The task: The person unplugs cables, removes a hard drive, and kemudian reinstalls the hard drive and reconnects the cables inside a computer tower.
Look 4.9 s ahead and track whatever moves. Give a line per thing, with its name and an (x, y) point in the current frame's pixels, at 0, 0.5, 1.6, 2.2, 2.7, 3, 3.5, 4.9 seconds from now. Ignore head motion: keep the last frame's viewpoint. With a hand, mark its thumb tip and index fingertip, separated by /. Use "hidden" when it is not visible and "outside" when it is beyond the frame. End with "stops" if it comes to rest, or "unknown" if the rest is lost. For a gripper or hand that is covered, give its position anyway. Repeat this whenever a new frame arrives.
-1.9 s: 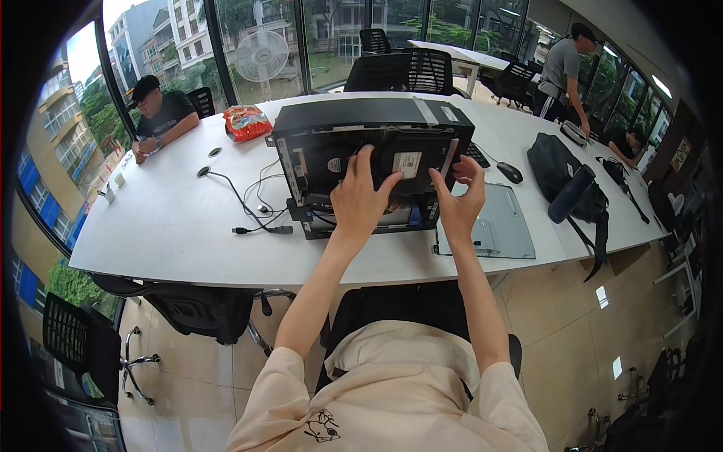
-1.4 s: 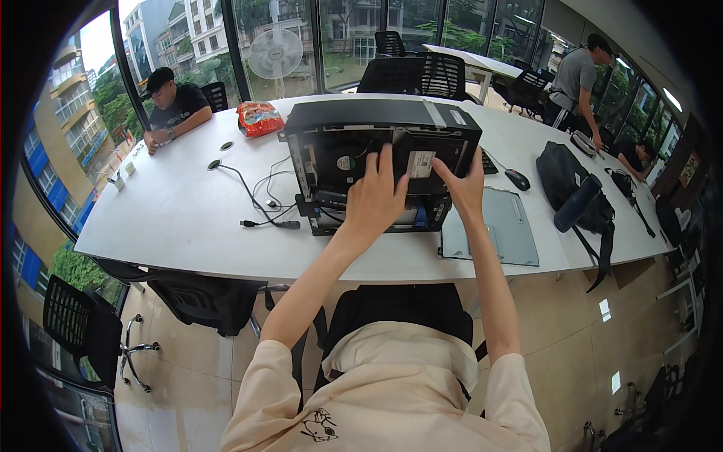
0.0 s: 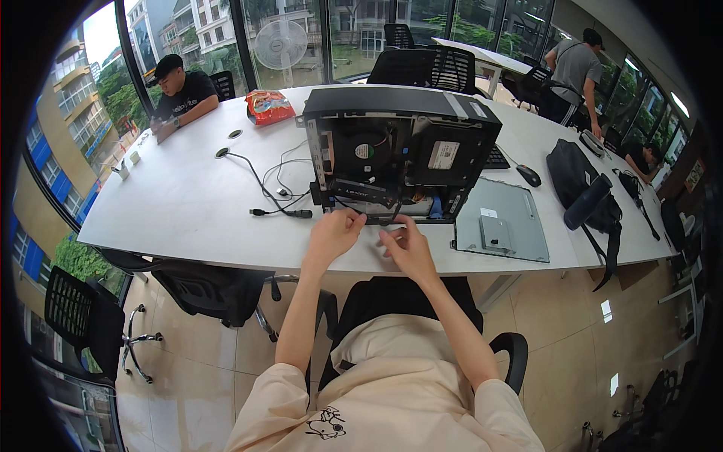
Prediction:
black Lexar SSD: (366, 192) (347, 182) (353, 190) (358, 192) (361, 190) (361, 191) (358, 188) (355, 192)
left hand: (360, 220)/(355, 225) (362, 213)/(361, 208) (365, 195)/(363, 186) (365, 196)/(362, 190) (365, 195)/(361, 188) (367, 196)/(362, 191) (355, 184)/(354, 181) (400, 223)/(398, 208)
right hand: (385, 233)/(391, 225) (390, 205)/(381, 207) (396, 199)/(394, 198) (400, 200)/(399, 195) (388, 206)/(394, 200) (393, 200)/(393, 198) (391, 199)/(396, 196) (387, 213)/(391, 208)

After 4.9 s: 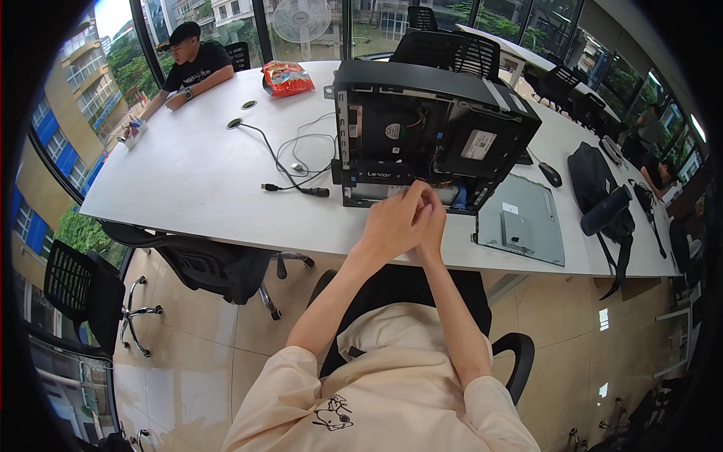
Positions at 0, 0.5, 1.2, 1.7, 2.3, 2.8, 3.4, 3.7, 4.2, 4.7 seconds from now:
metal computer side panel: (519, 219) (519, 219) (519, 219) (524, 263) (483, 306) (425, 278) (409, 270) stops
left hand: (426, 211)/(425, 195) (408, 229)/(386, 228) (474, 279)/(474, 234) (470, 303)/(469, 272) (426, 323)/(437, 307) (353, 285)/(367, 273) (338, 276)/(353, 266) (340, 279)/(354, 273) (334, 275)/(343, 271) (336, 275)/(340, 263)
right hand: (411, 199)/(415, 194) (440, 256)/(438, 251) (558, 253)/(566, 242) (560, 302)/(559, 290) (541, 346)/(534, 309) (489, 312)/(483, 279) (471, 303)/(466, 273) (475, 298)/(471, 273) (475, 297)/(469, 270) (481, 293)/(473, 268)

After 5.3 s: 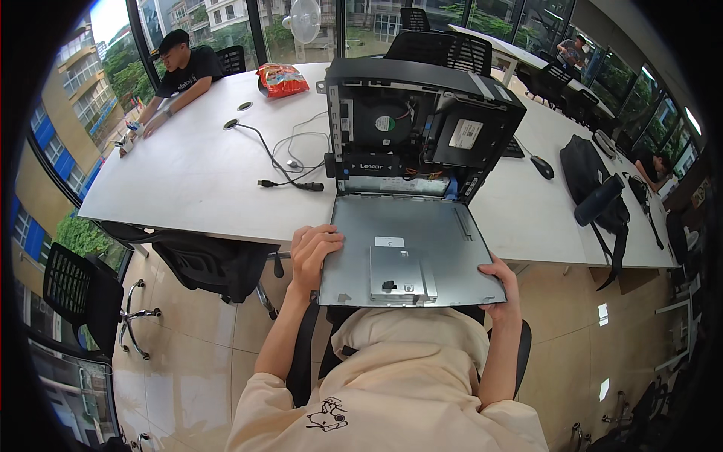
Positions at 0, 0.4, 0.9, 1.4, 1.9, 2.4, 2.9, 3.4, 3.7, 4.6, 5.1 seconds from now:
black computer tower: (417, 128) (417, 128) (417, 128) (417, 128) (424, 123) (422, 126) (420, 122) (410, 128) (402, 129) (386, 140) (390, 139)
metal computer side panel: (408, 252) (408, 237) (414, 192) (413, 157) (416, 145) (414, 143) (417, 143) (403, 147) (404, 149) (406, 157) (407, 156)
thick black power cable: (272, 159) (272, 159) (272, 159) (272, 159) (272, 159) (272, 159) (272, 159) (261, 153) (256, 161) (264, 170) (266, 170)
left hand: (340, 250)/(337, 245) (346, 237)/(335, 232) (355, 190)/(337, 184) (353, 134)/(327, 123) (359, 98)/(337, 65) (359, 91)/(341, 68) (336, 153)/(321, 126) (313, 192)/(313, 178) (317, 174)/(319, 168) (337, 185)/(331, 185) (346, 183)/(341, 183)
right hand: (485, 270)/(470, 252) (522, 268)/(496, 264) (530, 176)/(510, 201) (513, 118)/(508, 132) (502, 109)/(504, 99) (500, 107)/(496, 101) (515, 100)/(522, 84) (318, 94)/(347, 58) (338, 100)/(348, 63) (348, 102)/(348, 66) (348, 101)/(350, 65)

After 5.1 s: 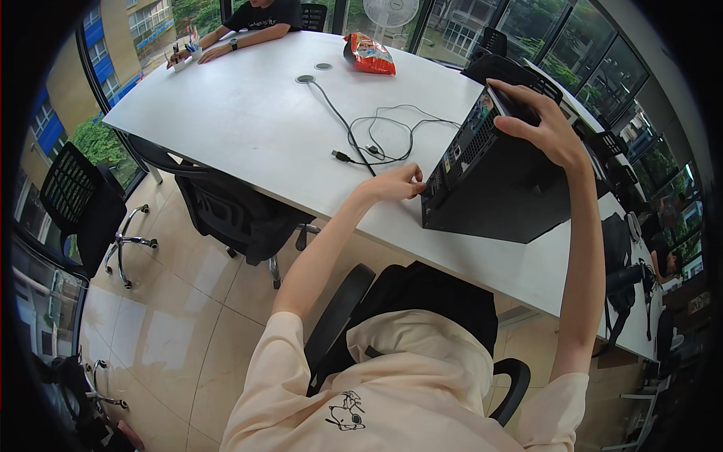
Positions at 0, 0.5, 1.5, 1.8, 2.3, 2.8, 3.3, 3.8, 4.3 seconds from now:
black computer tower: (499, 169) (506, 172) (512, 169) (511, 170) (512, 169) (509, 171) (515, 171) (519, 171) (513, 170)
thick black power cable: (356, 145) (358, 148) (377, 166) stops
black cable with large plug: (342, 156) (342, 156) (345, 148) (355, 132) (440, 163) (446, 159) stops
thin black USB cable: (374, 150) (374, 150) (374, 150) (374, 150) (374, 150) (374, 150) (374, 150) (373, 125) (388, 111)
left hand: (425, 189)/(417, 185) (430, 185)/(421, 184) (357, 145)/(358, 144) (367, 127)/(383, 126) (433, 163)/(428, 170) (439, 158)/(427, 162) (398, 142)/(394, 145) (374, 137)/(371, 132) (392, 119)/(388, 114)

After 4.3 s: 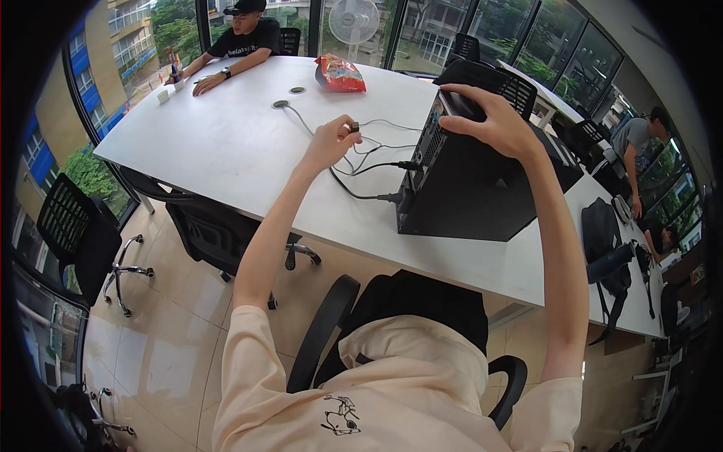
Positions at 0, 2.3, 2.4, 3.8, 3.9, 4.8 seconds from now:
black computer tower: (474, 167) (476, 167) (476, 167) (484, 172) stops
metal computer side panel: (472, 186) (473, 186) (474, 186) (482, 191) (482, 193) (487, 194)
thin black USB cable: (354, 128) (409, 155) stops
left hand: (358, 135)/(355, 131) (410, 158)/(407, 159) (409, 157)/(406, 160) (401, 158)/(396, 172) (404, 159)/(398, 174) (408, 157)/(398, 176)

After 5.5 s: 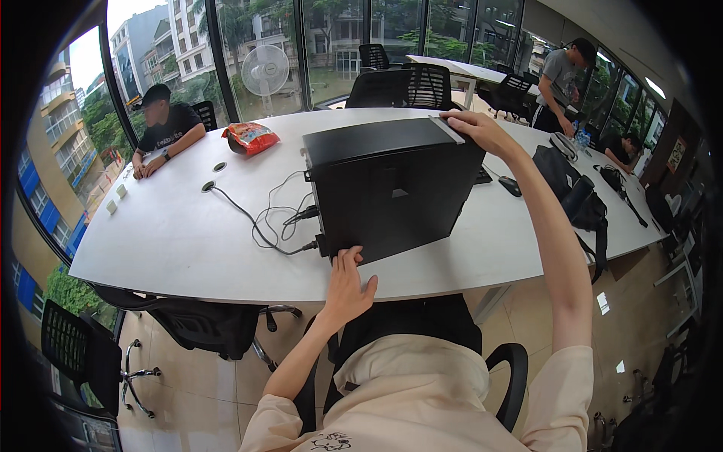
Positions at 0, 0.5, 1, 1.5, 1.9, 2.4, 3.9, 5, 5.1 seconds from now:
black computer tower: (390, 184) (380, 178) (370, 185) (342, 189) (341, 177) (334, 175) stops
metal computer side panel: (395, 203) (372, 192) (342, 191) hidden hidden hidden hidden hidden hidden
black keyboard: (482, 176) (482, 176) (482, 176) (482, 176) (482, 176) (424, 178) (432, 189) (432, 182) (432, 182)
left hand: (373, 277)/(361, 251) (331, 189)/(331, 204) (324, 189)/(322, 180) (352, 269)/(329, 224) (345, 255)/(321, 227) (346, 259)/(321, 240) (345, 255)/(323, 240) (339, 260)/(320, 248) (337, 263)/(319, 251)
right hand: (449, 119)/(442, 117) (449, 143)/(451, 136) (376, 209)/(388, 152) (344, 204)/(368, 151) (407, 215)/(417, 192) (408, 203)/(421, 183) (419, 205)/(418, 190) (510, 196)/(510, 182) (511, 195)/(511, 182)

